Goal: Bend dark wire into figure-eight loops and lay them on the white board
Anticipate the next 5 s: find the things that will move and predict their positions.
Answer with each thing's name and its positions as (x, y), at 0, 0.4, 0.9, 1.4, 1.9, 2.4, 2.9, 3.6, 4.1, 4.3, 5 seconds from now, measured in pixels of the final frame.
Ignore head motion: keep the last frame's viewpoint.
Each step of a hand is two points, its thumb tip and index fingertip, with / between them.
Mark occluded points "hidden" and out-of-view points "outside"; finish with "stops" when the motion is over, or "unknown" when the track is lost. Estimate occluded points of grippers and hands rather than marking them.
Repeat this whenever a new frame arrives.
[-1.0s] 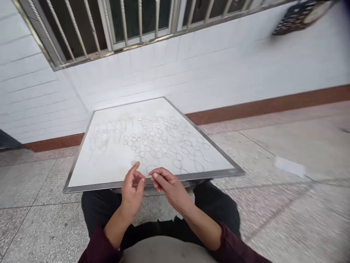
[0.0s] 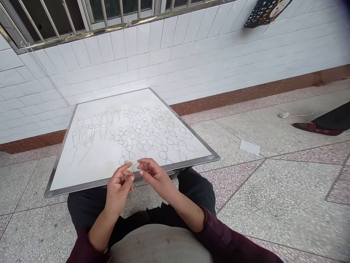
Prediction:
thin dark wire loop: (136, 170) (137, 175) (139, 176) (141, 177) (136, 175) (139, 171) (136, 172) (133, 173) (127, 180) (127, 181) (124, 187)
left hand: (134, 175)/(131, 163) (136, 178)/(131, 162) (140, 179)/(135, 163) (141, 178)/(135, 162) (136, 177)/(131, 161) (132, 175)/(130, 162) (126, 174)/(124, 162) (122, 169)/(118, 160) (117, 168)/(113, 159) (117, 168)/(113, 160) (115, 170)/(110, 161)
right hand: (140, 171)/(137, 163) (138, 172)/(136, 172) (140, 170)/(139, 172) (141, 168)/(140, 171) (139, 172)/(136, 173) (148, 164)/(146, 167) (147, 164)/(147, 168) (145, 168)/(145, 166) (135, 187)/(132, 184) (136, 187)/(132, 186) (134, 194)/(132, 197)

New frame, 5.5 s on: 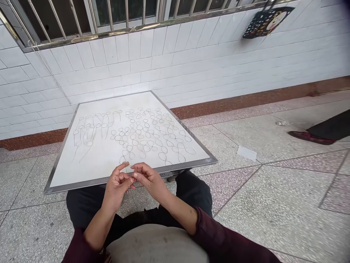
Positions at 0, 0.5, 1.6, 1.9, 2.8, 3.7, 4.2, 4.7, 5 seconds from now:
thin dark wire loop: (132, 184) (134, 187) (135, 185) (135, 182) (133, 178) (134, 176) (134, 178) (133, 174) (132, 174)
left hand: (135, 176)/(129, 163) (137, 179)/(132, 165) (139, 183)/(135, 166) (139, 182)/(134, 166) (137, 183)/(133, 166) (133, 176)/(130, 165) (136, 178)/(130, 166) (131, 173)/(126, 165) (130, 174)/(125, 166)
right hand: (134, 173)/(131, 169) (135, 175)/(135, 175) (135, 177)/(137, 180) (134, 177)/(136, 181) (133, 175)/(135, 181) (137, 169)/(138, 172) (135, 169)/(137, 174) (138, 165)/(135, 169) (136, 167)/(134, 171)

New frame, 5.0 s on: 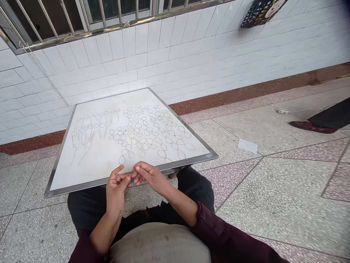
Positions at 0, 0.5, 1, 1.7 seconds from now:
thin dark wire loop: (131, 175) (132, 175) (126, 176) (112, 179)
left hand: (129, 174)/(123, 166) (133, 175)/(128, 167) (130, 177)/(124, 169) (110, 173)/(104, 166)
right hand: (135, 167)/(133, 171) (134, 167)/(133, 171) (125, 168)/(127, 172) (116, 184)/(115, 184)

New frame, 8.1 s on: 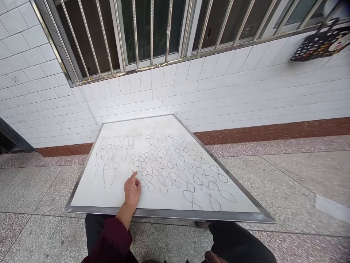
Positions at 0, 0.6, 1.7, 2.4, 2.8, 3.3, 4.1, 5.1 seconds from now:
thin dark wire loop: (141, 180) (142, 197) (153, 203) (151, 205) (154, 206) (148, 208) (146, 205) (146, 206)
left hand: (139, 184)/(138, 173) (141, 186)/(136, 176) (141, 200)/(147, 193) (146, 208)/(145, 194) (147, 212)/(144, 194) (139, 205)/(137, 188) (144, 203)/(135, 185) (149, 210)/(145, 192)

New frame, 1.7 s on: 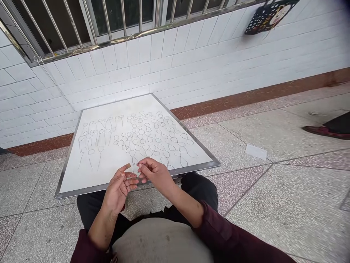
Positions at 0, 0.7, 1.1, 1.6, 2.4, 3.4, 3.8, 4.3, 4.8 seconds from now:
thin dark wire loop: (135, 171) (133, 172) (135, 172) (130, 175) (128, 173) (128, 174) (126, 182) (124, 185) (132, 172)
left hand: (124, 170)/(130, 164) (129, 176)/(127, 165) (129, 178)/(127, 165) (122, 174)/(119, 162) (126, 172)/(118, 160) (130, 176)/(127, 163) (128, 171)/(124, 159) (121, 174)/(114, 154) (132, 174)/(123, 159)
right hand: (138, 164)/(138, 167) (134, 167)/(133, 168) (136, 164)/(136, 167) (134, 169)/(134, 173) (132, 171)/(134, 175) (133, 191)/(136, 190) (134, 200)/(134, 200) (138, 177)/(134, 186) (134, 177)/(134, 179)

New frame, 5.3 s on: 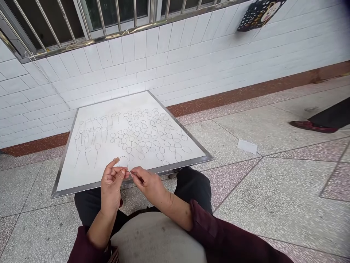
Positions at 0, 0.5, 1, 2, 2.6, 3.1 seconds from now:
thin dark wire loop: (125, 165) (124, 168) (125, 168) (123, 168) (129, 170) (128, 173)
left hand: (124, 169)/(119, 159) (124, 171)/(119, 162) (123, 170)/(118, 162) (122, 170)/(117, 163) (131, 174)/(125, 162) (129, 173)/(125, 164)
right hand: (133, 175)/(131, 175) (134, 176)/(129, 173) (132, 180)/(128, 177) (131, 184)/(132, 188) (130, 169)/(129, 170) (128, 171)/(129, 174)

